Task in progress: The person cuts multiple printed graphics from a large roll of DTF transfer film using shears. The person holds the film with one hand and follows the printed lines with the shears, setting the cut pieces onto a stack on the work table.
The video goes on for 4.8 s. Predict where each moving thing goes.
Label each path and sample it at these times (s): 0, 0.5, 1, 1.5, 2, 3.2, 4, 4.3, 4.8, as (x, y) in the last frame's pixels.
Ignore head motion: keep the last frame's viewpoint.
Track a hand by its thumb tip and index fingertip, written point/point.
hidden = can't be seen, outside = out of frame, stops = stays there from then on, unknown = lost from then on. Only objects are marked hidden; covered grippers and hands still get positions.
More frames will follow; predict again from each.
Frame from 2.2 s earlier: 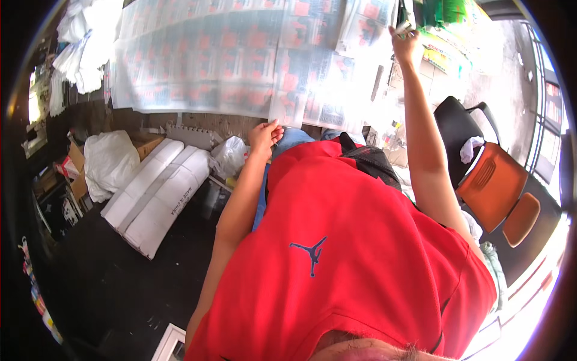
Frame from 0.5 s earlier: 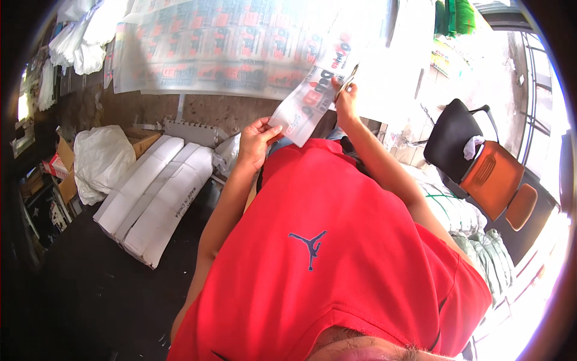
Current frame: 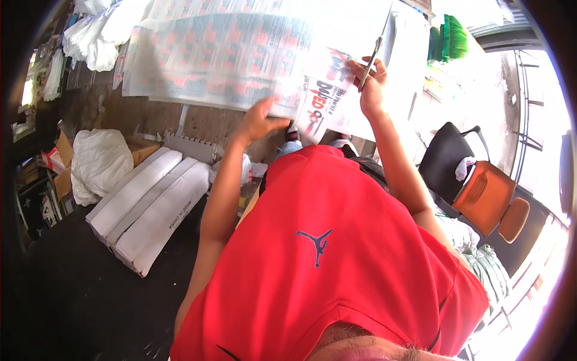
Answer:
metal shears: (375, 52) (443, 27) (447, 25) (450, 23) (450, 21) (423, 107) (412, 105) (407, 108) (407, 126)
printed transfer film strip: (326, 92) (371, 52) (379, 58) (389, 46) (391, 46) (367, 93) (367, 93) (369, 101) (378, 107)
left hand: (282, 116)/(279, 99) (347, 57)/(343, 55) (349, 29)/(355, 27) (364, 24)/(363, 17) (382, 48)/(369, 4) (361, 87)/(380, 49) (364, 92)/(378, 56) (368, 102)/(387, 70) (371, 113)/(384, 74)
right hand: (352, 61)/(362, 57) (410, 28)/(420, 24) (418, 20)/(429, 14) (423, 15)/(432, 12) (418, 13)/(431, 11) (457, 162)/(424, 118) (434, 154)/(421, 116) (428, 152)/(416, 117) (423, 155)/(403, 130)

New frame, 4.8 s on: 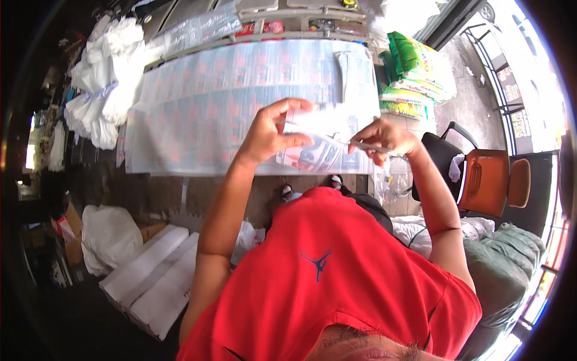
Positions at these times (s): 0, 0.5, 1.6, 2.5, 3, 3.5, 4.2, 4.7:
metal shears: (353, 143) (366, 96) (373, 56) (381, 94) (380, 98) (384, 66) (386, 95) (356, 147)
printed transfer film strip: (314, 135) (320, 144) (329, 117) (336, 103) (352, 114) (366, 75) (356, 87) hidden
left hand: (309, 142)/(310, 109) (311, 144)/(311, 111) (302, 76)/(309, 78) (317, 68)/(313, 65) (300, 85)/(302, 84) (286, 173)/(289, 179) (298, 174)/(299, 178) (313, 168)/(293, 165)
right hand: (376, 160)/(351, 149) (389, 138)/(354, 119) (356, 104)/(351, 57) (358, 120)/(372, 83) (365, 114)/(369, 92) (375, 70)/(377, 69) (380, 102)/(383, 99) (348, 155)/(354, 156)

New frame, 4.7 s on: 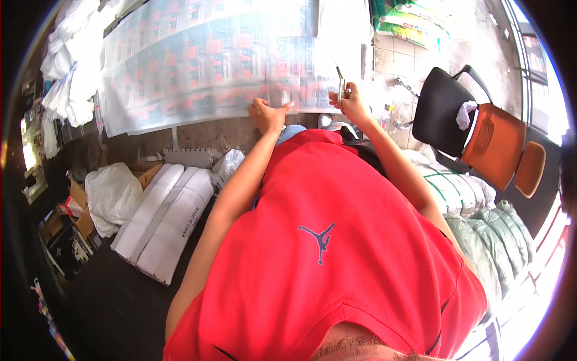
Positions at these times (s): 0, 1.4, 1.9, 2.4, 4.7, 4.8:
metal shears: (341, 79) (328, 93) (310, 85) (296, 92) outside (267, 1)
printed transfer film strip: (287, 63) (306, 64) (293, 66) (271, 77) (255, 66) (255, 66)
left hand: (288, 102)/(264, 100) (285, 94)/(278, 87) (265, 98)/(271, 107) (252, 113)/(253, 114) (201, 62)/(211, 55) (199, 61)/(212, 55)
right hand: (329, 90)/(339, 89) (318, 104)/(332, 100) (297, 104)/(310, 94) (286, 109)/(299, 101) (238, 34)/(263, 14) (236, 37)/(261, 15)

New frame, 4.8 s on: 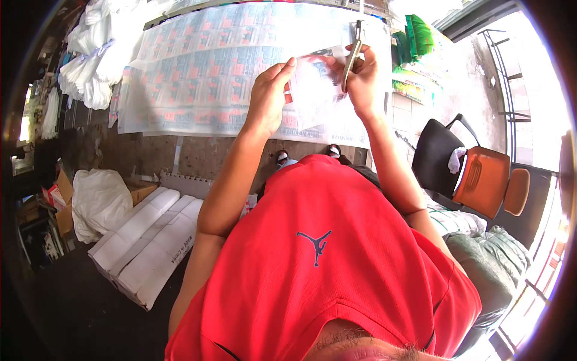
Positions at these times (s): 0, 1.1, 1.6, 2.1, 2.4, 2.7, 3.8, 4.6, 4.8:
metal shears: (358, 38) (367, 42) (377, 41) (367, 47) (363, 37) (365, 37) (428, 120) (419, 116) (414, 118)
printed transfer film strip: (318, 88) (321, 86) (327, 87) (324, 85) (326, 86) (326, 85) (377, 77) (378, 96) (371, 101)
left hand: (296, 63)/(299, 65) (312, 77)/(310, 65) (311, 89)/(308, 75) (292, 83)/(300, 80) (295, 82)/(298, 75) (300, 76)/(298, 68) (366, 78)/(376, 51) (372, 94)/(384, 64) (366, 94)/(377, 62)
right hand: (330, 55)/(347, 47) (342, 63)/(355, 52) (349, 56)/(362, 49) (341, 57)/(356, 49) (338, 59)/(352, 50) (338, 62)/(353, 54) (445, 162)/(419, 127) (447, 169)/(419, 122) (437, 165)/(418, 127)

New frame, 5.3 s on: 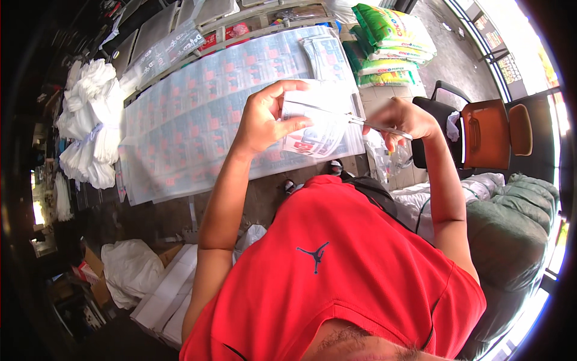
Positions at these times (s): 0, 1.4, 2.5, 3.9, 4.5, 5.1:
metal shears: (356, 120) (347, 33) (378, 85) (325, 148) (328, 180) (225, 215)
printed transfer film strip: (316, 119) (320, 146) (330, 78) hidden hidden hidden
large printed transfer film sheet: (200, 125) (200, 125) (200, 125) (200, 125) (194, 148) (192, 141)
left hand: (307, 120)/(307, 87) (313, 131)/(314, 107) (320, 53)/(319, 50) (249, 178)/(253, 175) (248, 170)/(254, 171) (236, 160)/(241, 159)
right hand: (386, 150)/(367, 129) (334, 49)/(338, 40) (372, 97)/(380, 96) (324, 165)/(327, 157) (327, 188)/(325, 189) (250, 252)/(244, 231)

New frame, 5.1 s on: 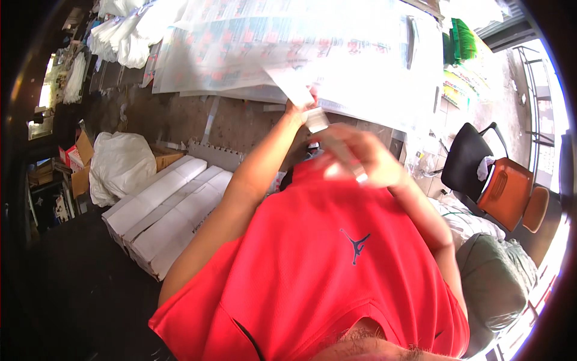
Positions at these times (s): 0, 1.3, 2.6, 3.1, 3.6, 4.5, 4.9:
metal shears: (316, 122) (431, 90) (390, 61) (385, 68) (387, 69) (379, 71) (382, 75)
large printed transfer film sheet: (257, 50) (297, 86) (316, 80) (322, 88) stops
left hand: (309, 83)/(312, 86) (377, 128)/(369, 130) (378, 106)/(378, 105) (370, 126)/(372, 126) (370, 126)/(366, 127) (370, 125)/(361, 126) (372, 128)/(370, 124)
right hand: (331, 175)/(323, 151) (444, 113)/(431, 103) (385, 75)/(387, 74) (380, 87)/(385, 78) (385, 87)/(386, 80) (380, 93)/(381, 83) (383, 96)/(385, 88)

